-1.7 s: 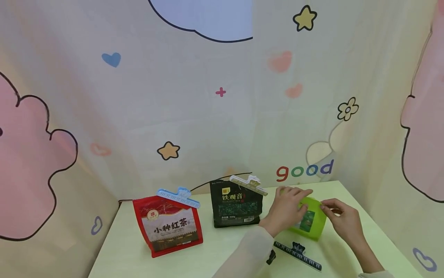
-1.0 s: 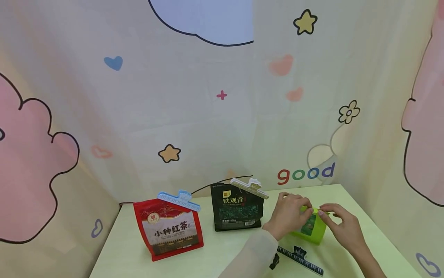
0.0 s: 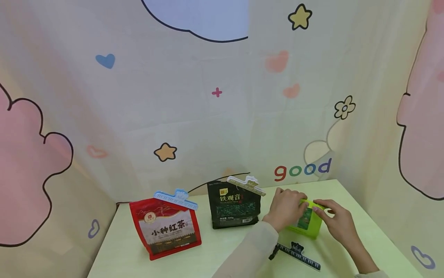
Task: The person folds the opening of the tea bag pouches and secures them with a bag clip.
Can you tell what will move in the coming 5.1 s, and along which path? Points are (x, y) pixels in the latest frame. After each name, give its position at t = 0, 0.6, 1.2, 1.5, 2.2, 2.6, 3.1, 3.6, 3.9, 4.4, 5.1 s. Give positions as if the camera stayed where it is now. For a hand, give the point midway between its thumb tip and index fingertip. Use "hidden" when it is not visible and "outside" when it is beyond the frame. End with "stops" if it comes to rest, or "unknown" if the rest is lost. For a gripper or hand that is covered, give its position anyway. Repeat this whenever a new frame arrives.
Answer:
left hand: (305, 198) (304, 196) (303, 197) (301, 197) (303, 198) (301, 196) (301, 195) (301, 196) (301, 194) (298, 193) (297, 194)

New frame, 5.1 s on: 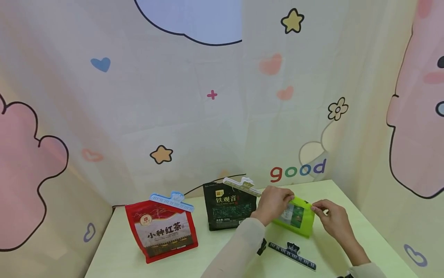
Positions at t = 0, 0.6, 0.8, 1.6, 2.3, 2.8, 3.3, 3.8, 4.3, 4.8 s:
black piano-key bag clip: (292, 254) (292, 254) (292, 254) (292, 254) (292, 254) (293, 254) (294, 253) (300, 244) (304, 234) (313, 224)
right hand: (308, 202) (303, 223) (298, 231) (289, 240) (288, 238) (289, 242) (290, 240) (297, 233) (303, 228) (313, 218)

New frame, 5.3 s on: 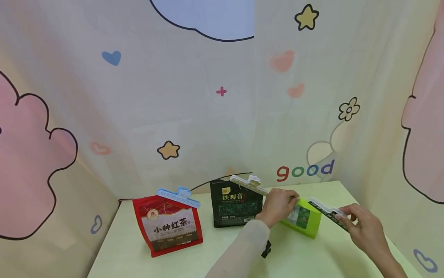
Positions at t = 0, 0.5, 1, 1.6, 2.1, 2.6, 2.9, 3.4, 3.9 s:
black piano-key bag clip: (331, 215) (328, 213) (323, 213) (322, 212) (323, 211) (322, 211) (320, 210) (319, 209) (317, 208)
right hand: (331, 210) (327, 206) (323, 206) (322, 205) (322, 204) (321, 203) (321, 203) (320, 202) (317, 200)

